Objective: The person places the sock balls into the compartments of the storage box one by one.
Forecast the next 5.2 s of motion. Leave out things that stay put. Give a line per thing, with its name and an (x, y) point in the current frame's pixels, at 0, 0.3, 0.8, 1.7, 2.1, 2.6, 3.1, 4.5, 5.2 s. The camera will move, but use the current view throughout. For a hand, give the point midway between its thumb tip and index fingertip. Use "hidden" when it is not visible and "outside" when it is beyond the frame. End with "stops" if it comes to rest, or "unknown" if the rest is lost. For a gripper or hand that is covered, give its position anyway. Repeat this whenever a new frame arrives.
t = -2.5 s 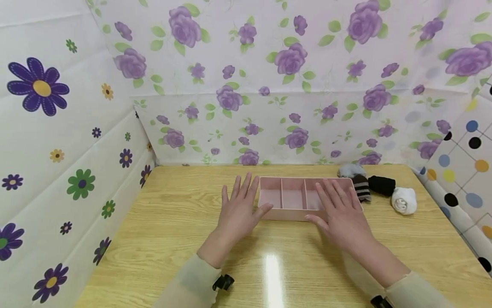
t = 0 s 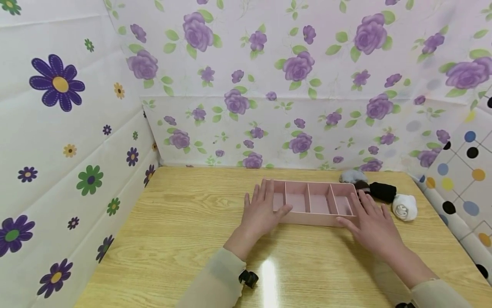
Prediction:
pink four-compartment storage box: (311, 202) (311, 202) (310, 202) (298, 202) (292, 202) (284, 202) stops
right hand: (339, 204) (339, 204) (340, 203) (328, 201) (323, 201) (315, 202) (312, 202) (337, 177) (344, 172)

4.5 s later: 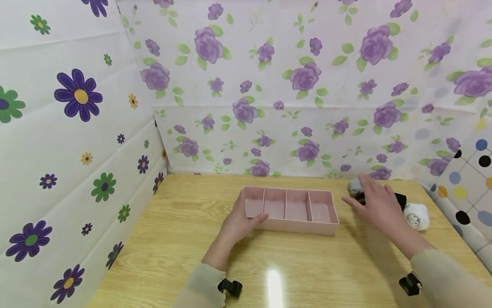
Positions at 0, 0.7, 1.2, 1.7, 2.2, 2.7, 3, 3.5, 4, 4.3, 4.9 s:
light blue-gray sock ball: (356, 185) (356, 185) (356, 185) (356, 185) (358, 184) (357, 185) (354, 185) (349, 180) (343, 180) (336, 185) (325, 198)
right hand: (345, 185) (352, 180) (349, 179) (350, 181) (351, 184) (350, 185) (347, 184) (342, 178) (335, 176) (329, 182) (319, 195)

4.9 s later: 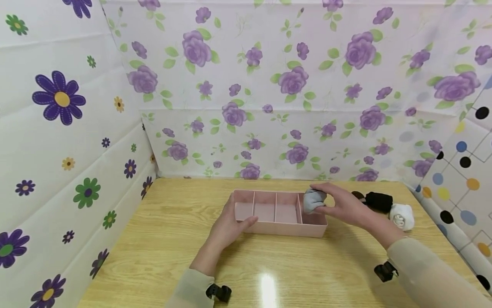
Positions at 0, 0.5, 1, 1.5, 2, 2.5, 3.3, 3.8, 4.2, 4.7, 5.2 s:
light blue-gray sock ball: (314, 200) (311, 208) (311, 214) stops
right hand: (308, 197) (304, 202) (309, 198) (326, 191) (340, 188) unknown

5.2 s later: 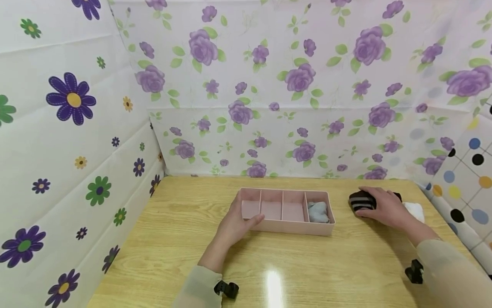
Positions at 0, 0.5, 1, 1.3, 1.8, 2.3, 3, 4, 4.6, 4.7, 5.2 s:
brown and gray striped sock ball: (362, 203) (361, 203) (360, 203) (361, 201) (358, 195) (350, 194) (331, 193) (299, 201) (294, 207) stops
right hand: (351, 198) (350, 200) (349, 199) (349, 196) (348, 191) (340, 190) (322, 190) (292, 196) (290, 198) (290, 199) (300, 196)

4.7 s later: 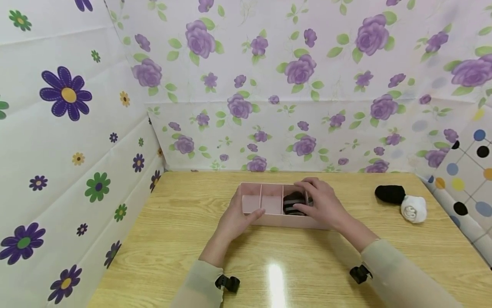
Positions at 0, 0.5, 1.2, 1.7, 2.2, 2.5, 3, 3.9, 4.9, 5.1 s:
right hand: (291, 193) (300, 190) (328, 185) (348, 181) (361, 182) (366, 183) (374, 182) (379, 186) stops

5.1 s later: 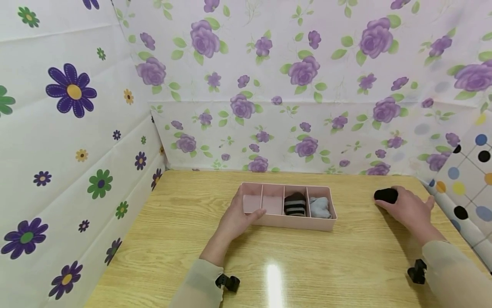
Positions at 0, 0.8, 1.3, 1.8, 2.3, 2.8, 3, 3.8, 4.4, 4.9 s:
black sock ball: (387, 196) (378, 186) (363, 181) (345, 177) (325, 178) (302, 183) (295, 186) (277, 193) (273, 197) (272, 203)
right hand: (379, 192) (369, 182) (355, 177) (337, 175) (318, 176) (296, 180) (289, 183) (270, 191) (265, 194) (272, 191)

